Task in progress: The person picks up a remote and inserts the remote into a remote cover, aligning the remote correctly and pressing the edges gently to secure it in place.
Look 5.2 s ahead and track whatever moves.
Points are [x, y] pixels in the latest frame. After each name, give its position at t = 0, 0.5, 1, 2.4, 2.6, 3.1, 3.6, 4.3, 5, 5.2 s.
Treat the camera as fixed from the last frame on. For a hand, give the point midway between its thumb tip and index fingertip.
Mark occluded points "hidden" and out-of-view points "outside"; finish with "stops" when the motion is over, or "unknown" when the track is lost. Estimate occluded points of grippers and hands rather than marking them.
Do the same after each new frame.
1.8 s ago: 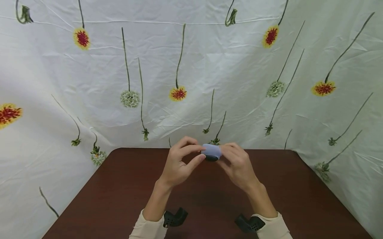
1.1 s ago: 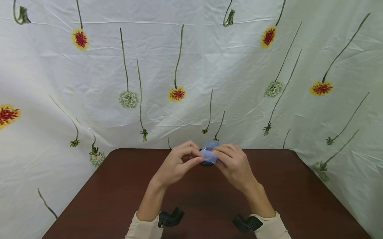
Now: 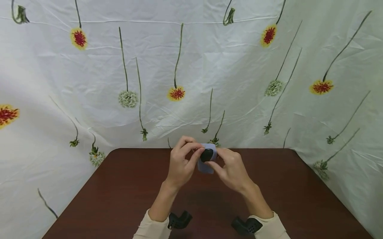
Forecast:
right hand: [199, 157] [205, 154] [207, 152] [210, 149] [210, 152] [212, 148] [211, 149] [208, 146] [202, 153] [203, 153]

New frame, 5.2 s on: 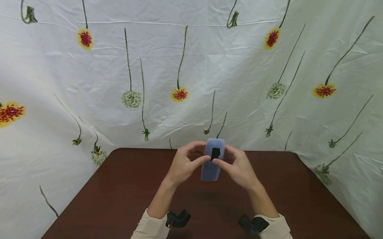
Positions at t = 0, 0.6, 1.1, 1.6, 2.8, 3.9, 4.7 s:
translucent blue silicone remote cover: [212, 161] [212, 161] [212, 161] [212, 158] [212, 159] [213, 151] [214, 154]
left hand: [202, 152] [202, 153] [202, 154] [201, 154] [201, 157] [201, 158] [201, 161]
right hand: [205, 154] [207, 152] [207, 153] [207, 153] [207, 161] [215, 148] [207, 157]

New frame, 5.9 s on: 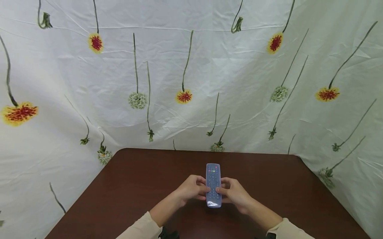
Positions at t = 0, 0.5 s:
black remote control: [214, 185] [212, 195]
translucent blue silicone remote cover: [214, 185] [212, 195]
left hand: [202, 187] [201, 196]
right hand: [208, 185] [207, 195]

